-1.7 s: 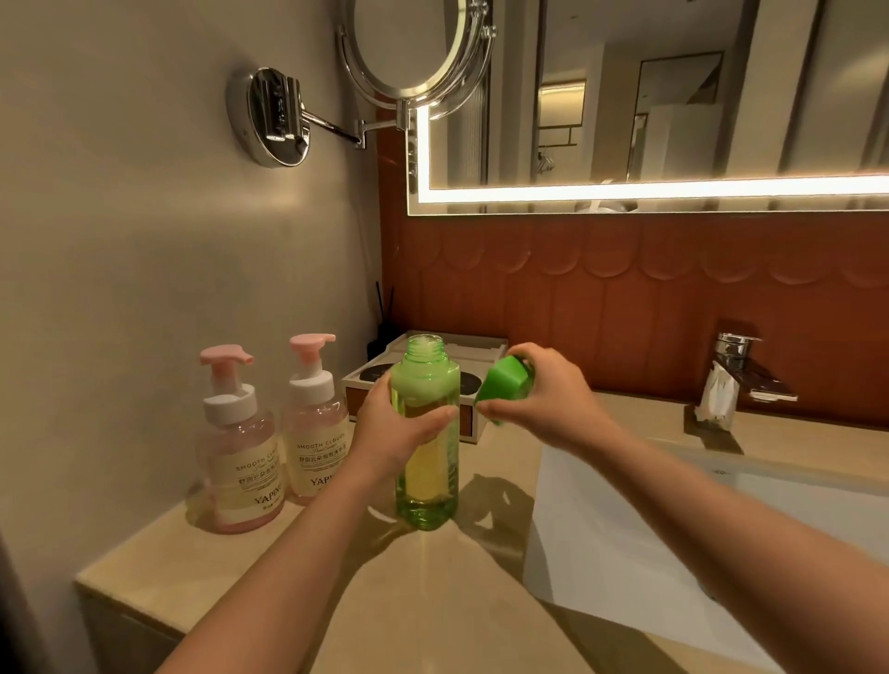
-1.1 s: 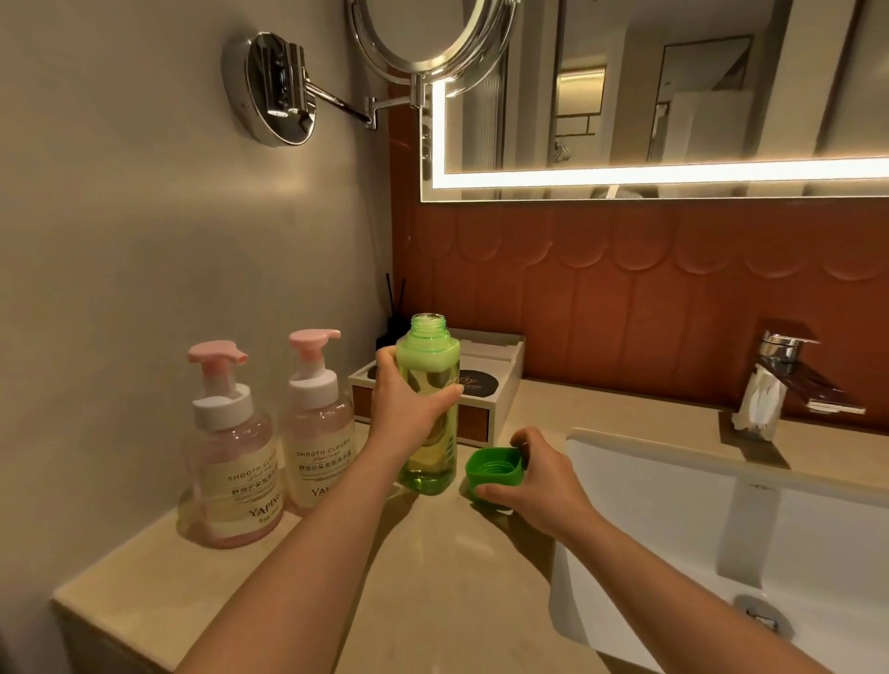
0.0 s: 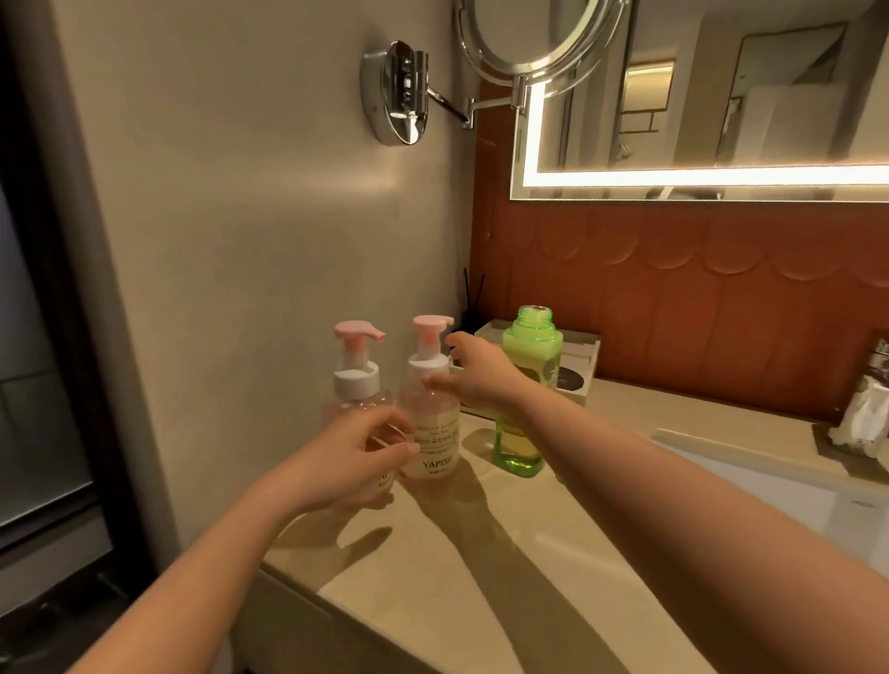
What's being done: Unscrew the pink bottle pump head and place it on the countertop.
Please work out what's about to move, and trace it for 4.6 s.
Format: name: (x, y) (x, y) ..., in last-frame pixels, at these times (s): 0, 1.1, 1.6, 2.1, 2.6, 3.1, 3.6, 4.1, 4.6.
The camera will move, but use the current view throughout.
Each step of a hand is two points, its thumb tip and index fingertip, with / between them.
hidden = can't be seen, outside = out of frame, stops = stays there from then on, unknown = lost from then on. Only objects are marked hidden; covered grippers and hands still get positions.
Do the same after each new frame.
pink bottle: (431, 428) (602, 589) (594, 574) (605, 581) (613, 606) (626, 604) (614, 589) (619, 587) (622, 596)
pink and white pump head: (431, 345) (621, 446) (621, 444) (628, 451) (646, 466) (663, 474) (654, 461) stops
left hand: (417, 445)/(423, 433) (664, 615)/(598, 472) (651, 589)/(594, 482) (667, 623)/(610, 516) (669, 638)/(629, 540) (695, 640)/(630, 502) (657, 624)/(622, 514) (688, 635)/(627, 520) (695, 627)/(628, 507)
right hand: (419, 379)/(437, 347) (564, 496)/(582, 446) (555, 492)/(558, 469) (574, 511)/(582, 489) (604, 540)/(593, 515) (692, 531)/(622, 451) (604, 510)/(607, 453) (595, 502)/(626, 446) (595, 516)/(622, 413)

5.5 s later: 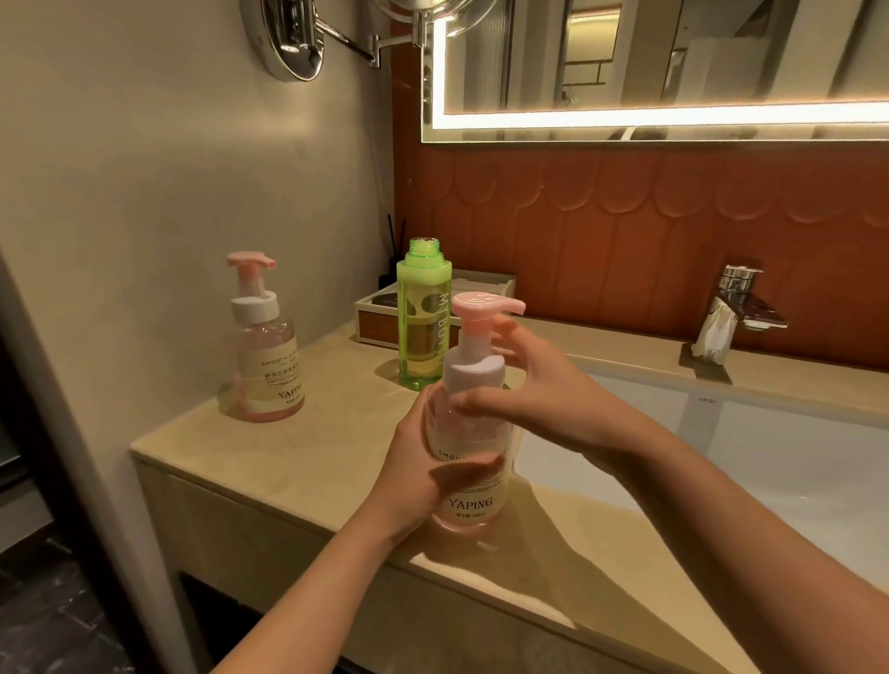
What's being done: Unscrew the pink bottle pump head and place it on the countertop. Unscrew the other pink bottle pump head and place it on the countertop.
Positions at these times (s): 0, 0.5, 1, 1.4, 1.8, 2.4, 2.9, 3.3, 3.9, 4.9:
pink bottle: (469, 459) (470, 460) (470, 450) (470, 448) (461, 442) (410, 423) (360, 390) (356, 365) (349, 362) (349, 362)
pink and white pump head: (475, 343) (475, 344) (509, 291) (588, 284) (627, 323) (613, 311) (454, 348) (416, 384) (404, 381) (406, 385)
pink bottle: (265, 368) (265, 368) (265, 368) (265, 368) (265, 368) (265, 368) (265, 368) (265, 368) (265, 368) (287, 425)
pink and white pump head: (253, 288) (253, 288) (253, 288) (253, 288) (253, 288) (253, 288) (253, 288) (253, 288) (253, 288) (276, 324)
left hand: (507, 462)/(476, 383) (506, 458)/(479, 383) (496, 473)/(476, 390) (505, 469)/(476, 391) (509, 461)/(465, 381) (452, 424)/(404, 363) (392, 396)/(343, 340) (386, 368)/(335, 321) (314, 353)/(281, 313) (326, 397)/(282, 351)
right hand: (442, 392)/(455, 312) (423, 392)/(451, 307) (473, 325)/(485, 287) (563, 301)/(562, 293) (616, 316)/(611, 324) (591, 309)/(591, 311) (452, 376)/(461, 338) (420, 404)/(422, 371) (421, 402)/(423, 351) (470, 378)/(473, 353)

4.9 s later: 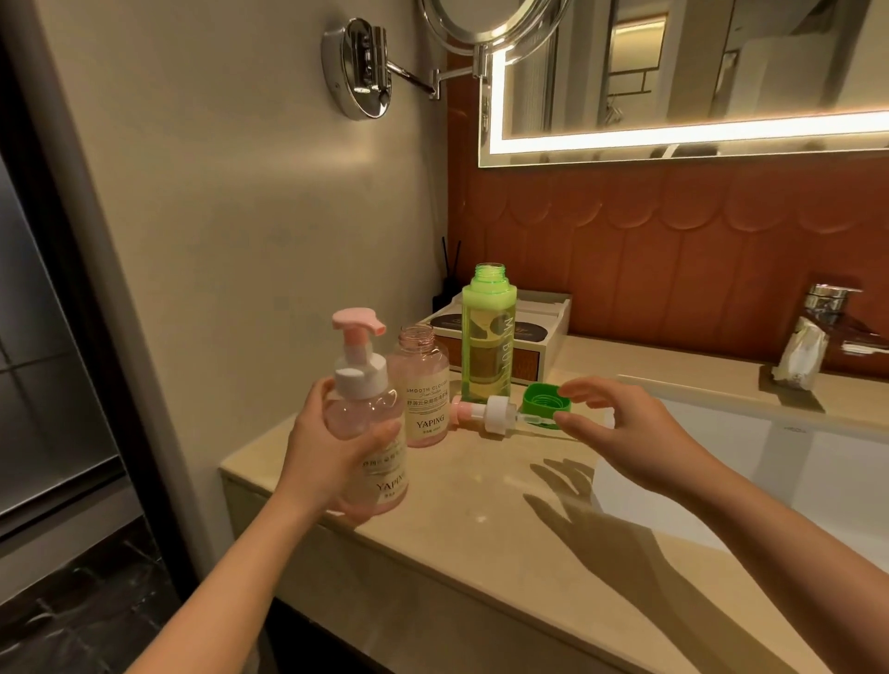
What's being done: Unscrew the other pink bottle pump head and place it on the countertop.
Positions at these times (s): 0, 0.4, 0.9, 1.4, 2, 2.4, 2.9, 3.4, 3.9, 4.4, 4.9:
pink bottle: (367, 450) (497, 479) (548, 496) (552, 497) (558, 505) (553, 510) (553, 510) (554, 507) (553, 506) (552, 505) (553, 494)
pink and white pump head: (358, 353) (495, 363) (569, 380) (567, 378) (579, 392) (578, 389) (585, 392) (582, 389) (586, 392) (591, 394) (677, 330)
left hand: (405, 425)/(362, 379) (535, 470)/(501, 384) (581, 509)/(533, 391) (583, 500)/(578, 431) (608, 496)/(575, 409) (597, 509)/(559, 416) (608, 497)/(558, 418) (604, 494)/(558, 422) (604, 502)/(557, 419) (596, 512)/(555, 423) (590, 499)/(554, 427)
right hand: (549, 408)/(548, 381) (527, 392)/(522, 352) (492, 415)/(502, 391) (503, 425)/(512, 409) (536, 443)/(534, 378) (551, 443)/(538, 351) (528, 441)/(538, 350) (524, 422)/(541, 348) (518, 434)/(546, 355) (520, 431)/(547, 343) (613, 368)/(596, 315)

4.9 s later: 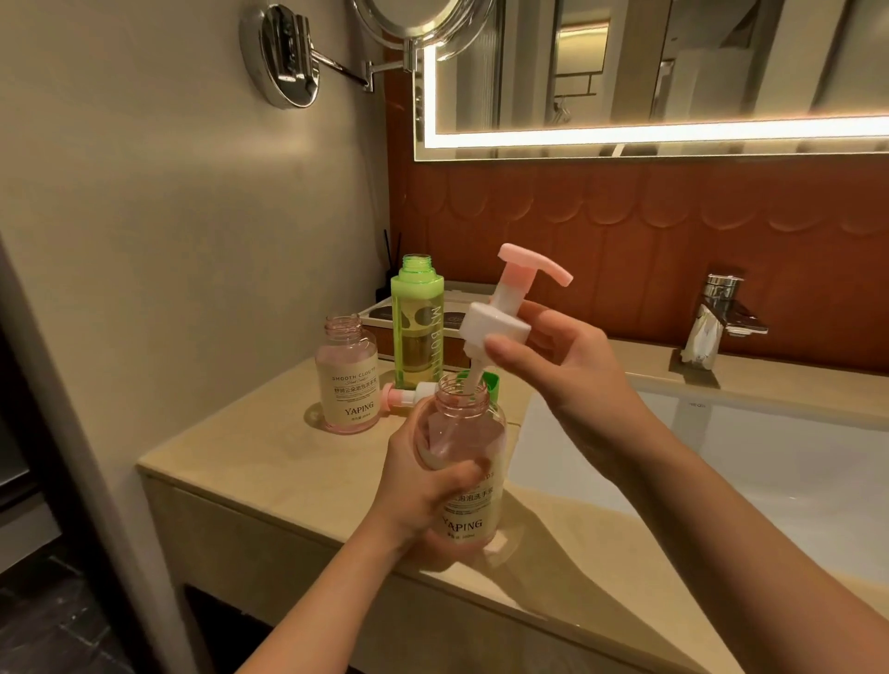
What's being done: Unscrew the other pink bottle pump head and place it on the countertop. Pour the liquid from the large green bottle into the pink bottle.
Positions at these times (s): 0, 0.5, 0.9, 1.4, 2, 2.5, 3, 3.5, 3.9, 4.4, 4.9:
pink bottle: (461, 467) (465, 465) (468, 463) (422, 457) (309, 420) (306, 419) (304, 418) (323, 419) (343, 418) stops
pink and white pump head: (507, 303) (633, 300) (672, 328) (663, 336) (455, 345) (380, 411) (357, 401) (361, 410) stops
left hand: (487, 467)/(466, 406) (498, 469)/(471, 403) (502, 467)/(471, 400) (462, 456)/(426, 391) (352, 407)/(305, 366) (337, 407)/(301, 366) (339, 407)/(305, 365) (357, 412)/(321, 367) (369, 413)/(347, 367) stops
right hand: (490, 344)/(486, 298) (592, 314)/(595, 304) (628, 329)/(623, 333) (627, 333)/(611, 338) (462, 375)/(462, 326) (405, 430)/(394, 393) (380, 421)/(379, 390) (414, 375)/(409, 354) (425, 285)/(447, 306) (386, 313)/(420, 285) (400, 296)/(426, 278)

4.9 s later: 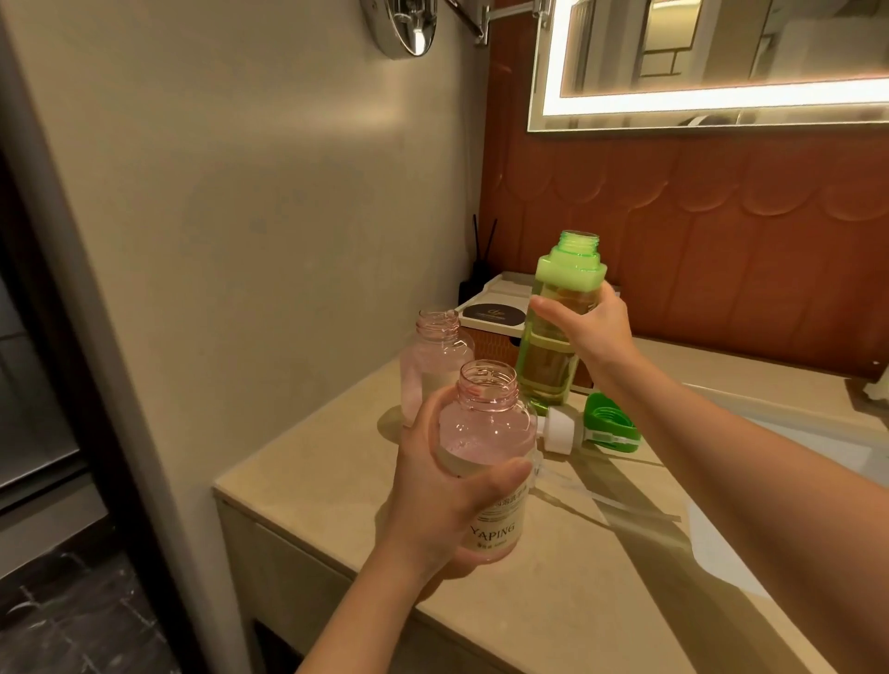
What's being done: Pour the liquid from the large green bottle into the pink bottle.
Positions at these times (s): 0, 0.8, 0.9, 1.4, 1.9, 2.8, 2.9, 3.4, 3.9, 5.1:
large green bottle: (560, 325) (729, 319) (780, 331) (877, 452) (830, 455) (827, 425) (830, 419) (831, 401) (832, 394) (841, 390)
pink bottle: (485, 463) (512, 478) (524, 487) (640, 509) (659, 499) (664, 500) stops
left hand: (534, 474)/(485, 389) (569, 499)/(507, 400) (591, 506)/(517, 401) (685, 512)/(641, 432) (700, 508)/(664, 423) (704, 503)/(668, 424) (706, 504)/(670, 424) (715, 507)/(679, 428) (714, 510)/(679, 428) (722, 502)/(674, 416)
right hand: (530, 297)/(557, 275) (723, 263)/(726, 226) (767, 284)/(765, 235) (838, 446)/(840, 355) (764, 474)/(769, 373) (762, 471)/(747, 356) (769, 471)/(749, 356) (777, 467)/(749, 343) (781, 465)/(746, 334) (779, 457)/(741, 315)

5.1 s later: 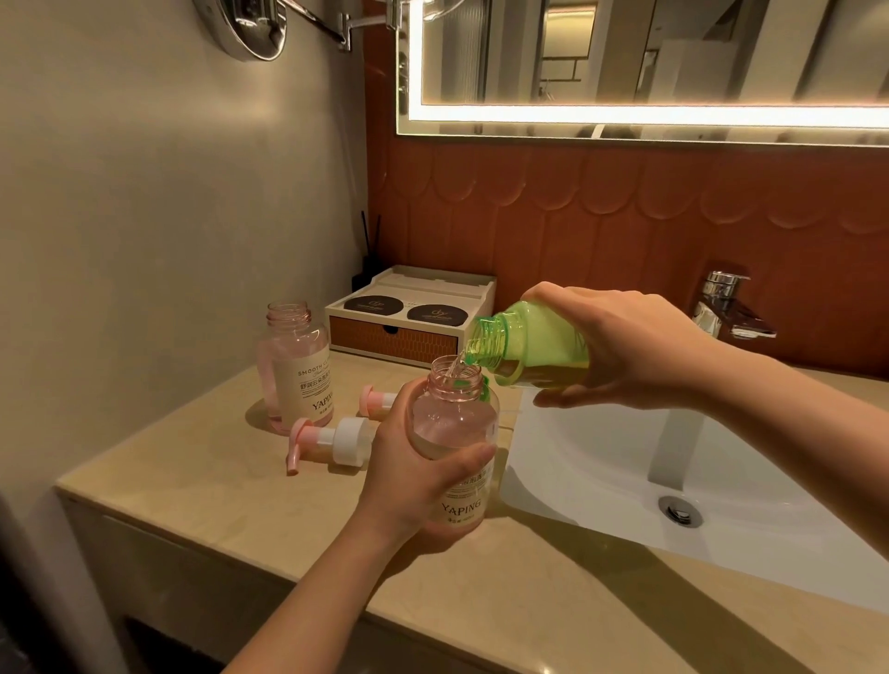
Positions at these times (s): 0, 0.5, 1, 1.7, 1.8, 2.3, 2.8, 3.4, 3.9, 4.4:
large green bottle: (569, 350) (572, 347) (575, 344) (576, 341) (577, 340) (578, 338) (579, 337) (568, 347) (590, 388) (601, 405)
pink bottle: (453, 447) (453, 446) (452, 447) (452, 447) (453, 446) (452, 446) (452, 446) (453, 447) (453, 448) (430, 465)
left hand: (493, 443)/(457, 379) (492, 446)/(458, 385) (489, 447)/(456, 381) (487, 452)/(457, 388) (490, 450)/(457, 385) (490, 451)/(455, 384) (500, 454)/(461, 380) (490, 453)/(461, 385) (490, 452)/(460, 390) (489, 471)/(442, 397)
right hand: (525, 403)/(506, 296) (530, 398)/(509, 296) (531, 395)/(511, 291) (532, 394)/(506, 290) (534, 392)/(507, 289) (537, 390)/(510, 286) (536, 387)/(510, 285) (523, 399)/(504, 303) (539, 399)/(542, 324) (552, 387)/(580, 325)

